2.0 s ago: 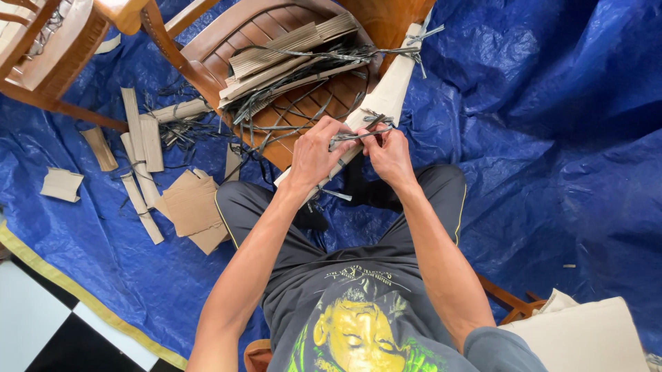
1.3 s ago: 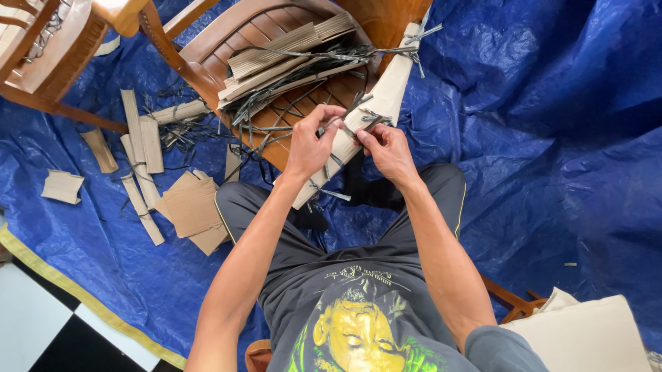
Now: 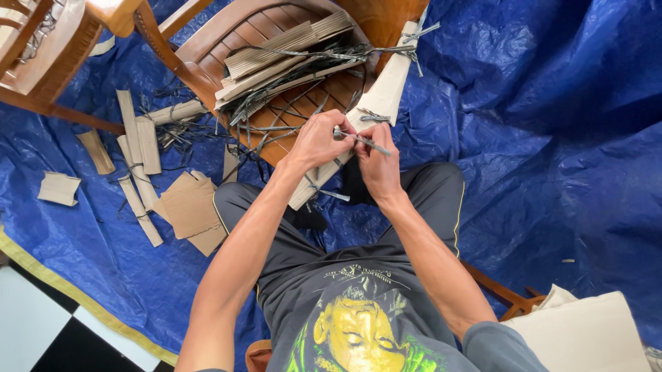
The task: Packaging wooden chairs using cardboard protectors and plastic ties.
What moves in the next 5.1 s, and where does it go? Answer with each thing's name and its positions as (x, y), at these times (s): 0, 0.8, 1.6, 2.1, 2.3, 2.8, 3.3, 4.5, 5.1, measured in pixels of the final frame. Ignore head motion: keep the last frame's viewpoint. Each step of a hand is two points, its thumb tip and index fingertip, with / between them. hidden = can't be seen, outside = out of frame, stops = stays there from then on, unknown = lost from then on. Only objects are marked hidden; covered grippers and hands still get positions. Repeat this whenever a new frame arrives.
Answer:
gray plastic tie: (358, 137) (357, 136) (358, 137) (359, 135) (354, 133) (360, 170) stops
gray plastic tie: hidden hidden hidden hidden hidden (375, 139) (370, 145) (364, 152) (473, 148)
left hand: (353, 139)/(350, 133) (354, 136)/(352, 129) (353, 131)/(352, 123) (355, 132)/(351, 119) (359, 134)/(354, 112) (346, 142)/(354, 136) (358, 152)/(361, 137) (322, 136)/(326, 132) (253, 127)/(261, 123)
right hand: (359, 139)/(365, 136) (360, 142)/(365, 140) (359, 151)/(365, 150) (369, 151)/(376, 145) (385, 151)/(384, 144) (380, 144)/(374, 149) (367, 149)/(369, 153) (404, 135)/(398, 136) (545, 127)/(531, 127)

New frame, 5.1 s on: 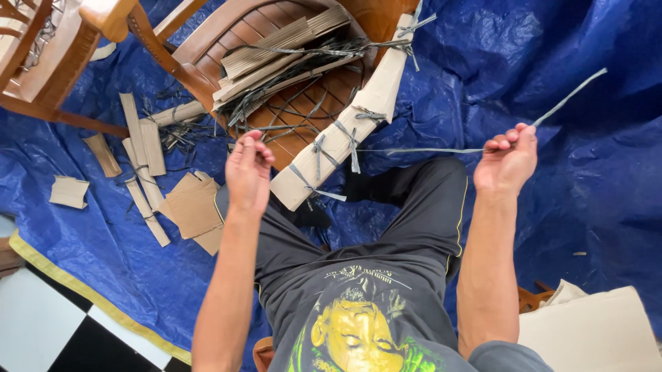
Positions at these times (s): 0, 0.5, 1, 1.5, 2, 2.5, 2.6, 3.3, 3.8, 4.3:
gray plastic tie: (465, 151) (423, 165) (358, 136) (357, 131) (357, 126) (362, 116) (363, 117) (388, 116) (392, 114) (383, 116)
left hand: (248, 138)/(257, 134) (271, 147)/(260, 129) (356, 135)/(358, 147) (359, 138)/(364, 141) (359, 136)/(363, 137) (355, 105)/(348, 107) (359, 103)/(351, 104) (384, 116)/(372, 113) (403, 111)/(391, 109) (372, 114)/(378, 111)
right hand: (534, 128)/(521, 128) (419, 153)/(413, 154) (370, 152)/(370, 150) (380, 145)/(375, 149) (371, 138)/(367, 138) (409, 136)/(404, 133) (413, 138)/(406, 134) (399, 119)/(394, 114) (379, 123)/(381, 122) (388, 117)/(382, 117)

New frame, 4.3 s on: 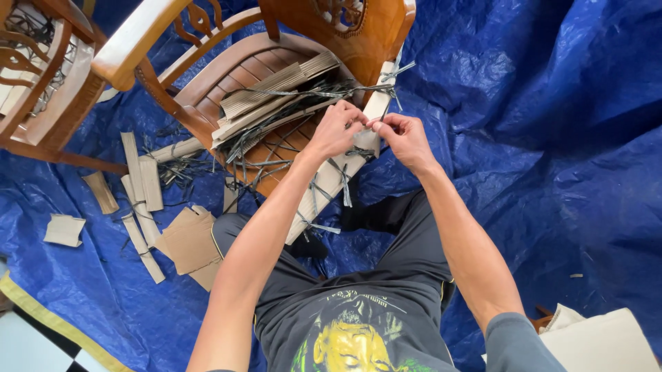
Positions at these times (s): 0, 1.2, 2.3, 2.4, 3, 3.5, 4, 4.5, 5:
gray plastic tie: (370, 124) (376, 134) (400, 135) (397, 137) (380, 129) (376, 126) (369, 121) (385, 125) (385, 126)
left hand: (360, 122)/(365, 120) (358, 115)/(358, 119) (375, 112)/(374, 113) (374, 113)/(373, 115) (359, 112)/(359, 112) (377, 121)/(377, 119) (342, 106)/(348, 93) (381, 134)/(384, 123) (382, 130)/(378, 127)
right hand: (376, 125)/(370, 125) (399, 130)/(385, 131) (410, 150)/(406, 140) (407, 150)/(406, 142) (397, 132)/(390, 134) (379, 133)/(380, 129) (383, 124)/(380, 131) (387, 127)/(388, 128) (389, 131)/(391, 124)

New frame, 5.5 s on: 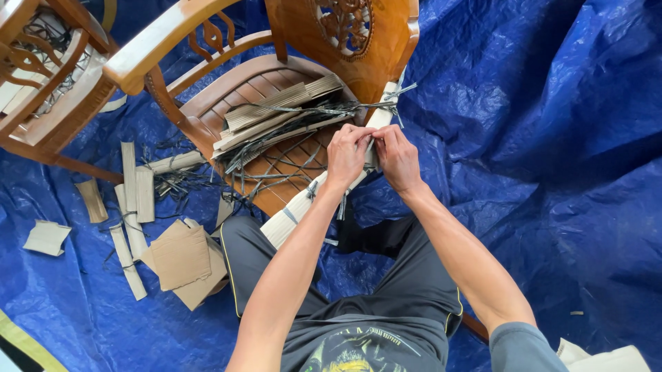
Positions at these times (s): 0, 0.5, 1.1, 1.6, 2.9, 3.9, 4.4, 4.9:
bundle of dark plastic ties: (282, 127) (282, 127) (282, 127) (282, 127) (282, 127) (263, 74) (216, 53) (161, 126)
left hand: (367, 136)/(371, 129) (365, 136)/(366, 133) (357, 127)/(359, 126) (297, 113)/(299, 105) (281, 150)/(280, 143) (302, 104)/(301, 103) (299, 107)/(305, 95) (276, 107)/(269, 86)
right hand: (376, 137)/(378, 135) (375, 142)/(380, 140) (387, 156)/(392, 149) (366, 171)/(366, 178) (324, 125)/(328, 135) (322, 123)/(329, 130) (323, 120)/(330, 128) (317, 130)/(320, 132)

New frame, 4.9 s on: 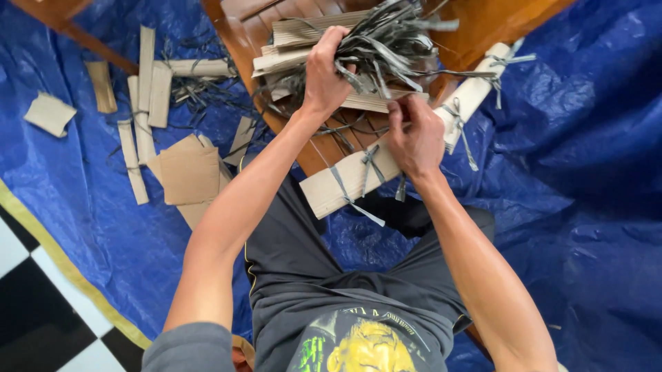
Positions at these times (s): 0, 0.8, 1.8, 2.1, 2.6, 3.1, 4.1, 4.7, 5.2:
bundle of dark plastic ties: (352, 54) (402, 79) (371, 92) (396, 85) (400, 96) (397, 97) (369, 95) (412, 134) (412, 134)
gray plastic tie: hidden hidden hidden hidden hidden (367, 51) (380, 40) (448, 119) (505, 165)
left hand: (349, 64)/(350, 36) (374, 100)/(381, 80) (363, 79)/(381, 62) (390, 96)/(366, 62) (350, 75)/(346, 47) (377, 57)/(374, 36) outside/(258, 29) outside/(381, 17) (431, 79)/(436, 69)
right hand: (392, 102)/(394, 105) (433, 113)/(436, 103) (380, 120)/(394, 91) (377, 100)/(385, 97) (371, 97)/(389, 87) (372, 100)/(384, 92) (360, 106)/(384, 100) (454, 90)/(411, 75) (503, 165)/(497, 157)

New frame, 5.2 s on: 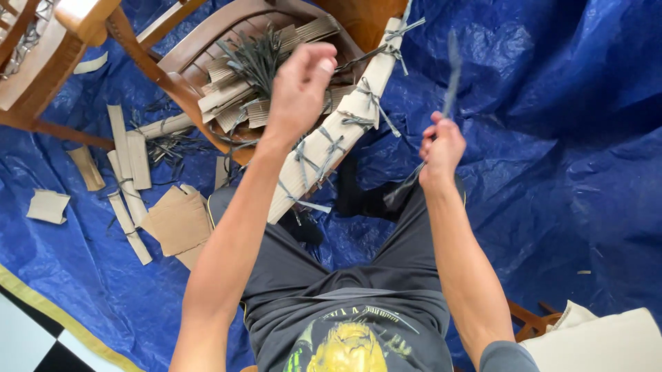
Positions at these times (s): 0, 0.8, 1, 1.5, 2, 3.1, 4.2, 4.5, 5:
gray plastic tie: (443, 122) (370, 72) (355, 74) (350, 83) (359, 70) (389, 106) (381, 106) (385, 111) (382, 114)
left hand: (328, 61)/(331, 51) (361, 85)/(359, 85) (358, 82)/(341, 69) (353, 80)/(340, 70) (361, 70)/(334, 31) (389, 112)/(391, 84) (372, 105)/(376, 95) (378, 110)/(385, 104) (373, 101)/(371, 100)
right hand: (440, 123)/(433, 118) (381, 101)/(376, 104) (376, 101)/(371, 107) (371, 99)/(369, 104) (394, 107)/(392, 105) (382, 117)/(384, 117) (382, 116)/(386, 110) (384, 113)/(390, 109) (386, 114)/(392, 116)

